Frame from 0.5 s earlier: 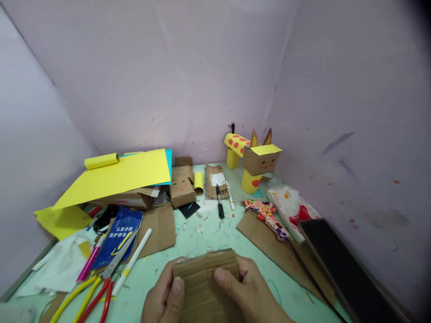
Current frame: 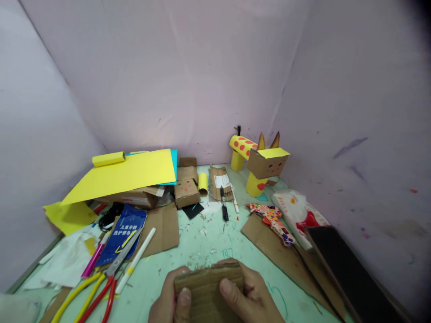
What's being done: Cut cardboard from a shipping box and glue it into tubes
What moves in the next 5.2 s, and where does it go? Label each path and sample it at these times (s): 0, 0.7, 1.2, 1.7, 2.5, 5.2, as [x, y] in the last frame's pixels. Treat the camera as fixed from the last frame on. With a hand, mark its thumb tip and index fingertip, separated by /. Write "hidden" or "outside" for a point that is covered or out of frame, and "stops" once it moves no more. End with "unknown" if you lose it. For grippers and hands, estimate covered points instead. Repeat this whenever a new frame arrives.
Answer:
creased brown cardboard piece: [209, 296] [200, 319] [217, 267] outside [209, 309] [245, 300]
right hand: [222, 280]/[209, 275] [205, 315]/[192, 292] [215, 267]/[212, 252] [231, 284]/[229, 237] [212, 305]/[205, 285] [233, 257]/[226, 251]

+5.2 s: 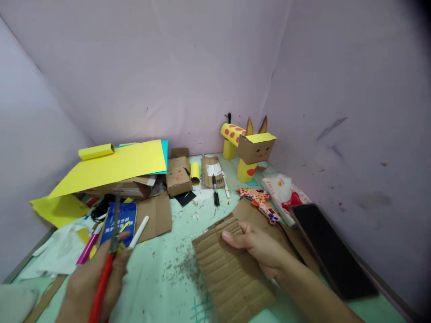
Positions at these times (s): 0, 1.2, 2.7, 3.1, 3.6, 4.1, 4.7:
creased brown cardboard piece: [230, 271] [231, 262] [232, 275] [231, 282] [232, 283] [228, 279] [215, 278]
red and yellow scissors: hidden hidden [181, 260] [189, 259] [191, 258] [170, 240] [145, 247]
right hand: [220, 235]/[215, 231] [224, 241]/[219, 231] [219, 254]/[220, 256] [218, 263]/[215, 263] [218, 257]/[218, 258] [218, 246]/[215, 243] [210, 248]/[202, 244]

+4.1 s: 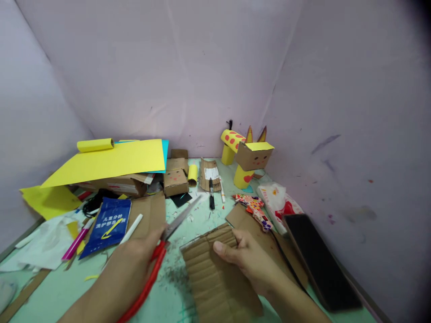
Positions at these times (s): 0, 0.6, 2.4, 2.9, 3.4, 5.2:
creased brown cardboard piece: [218, 281] [205, 279] [191, 252] [179, 272] [184, 260] [212, 274]
red and yellow scissors: [162, 240] [135, 245] [132, 250] stops
left hand: [156, 251]/[169, 231] [143, 246]/[142, 231] unknown
right hand: [211, 247]/[208, 245] [203, 249]/[195, 245] [206, 241]/[195, 243] [199, 245]/[189, 248] [198, 240]/[192, 242] unknown

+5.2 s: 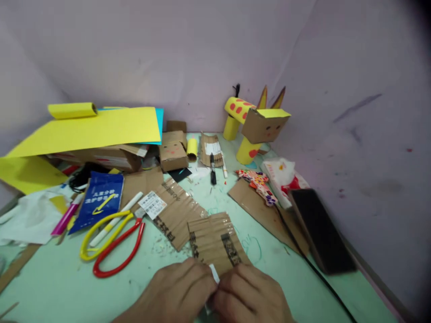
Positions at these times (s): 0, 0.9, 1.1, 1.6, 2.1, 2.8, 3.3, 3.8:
creased brown cardboard piece: [217, 247] [227, 263] [227, 263] [222, 247] [219, 243] [221, 242] [226, 236] [231, 264]
left hand: [197, 290]/[213, 285] [200, 299]/[217, 294] [208, 309]/[219, 299] [212, 271]/[208, 295] [204, 235]/[206, 233] [220, 242]/[224, 231] [213, 247]/[220, 227] [219, 284]/[222, 248]

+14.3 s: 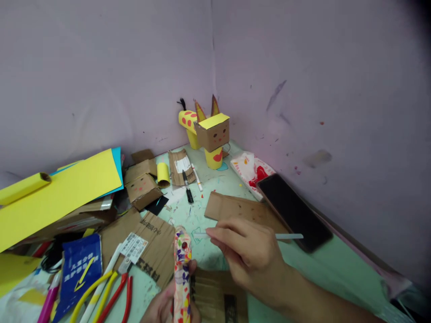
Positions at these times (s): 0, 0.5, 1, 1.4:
floral patterned glue gun: hidden hidden [180, 265] [208, 268]
translucent hot glue stick: [277, 236] [313, 160] hidden hidden
right hand: [221, 238]/[205, 238] [251, 154]/[248, 152] [215, 211]/[226, 218] [212, 269]/[205, 256]

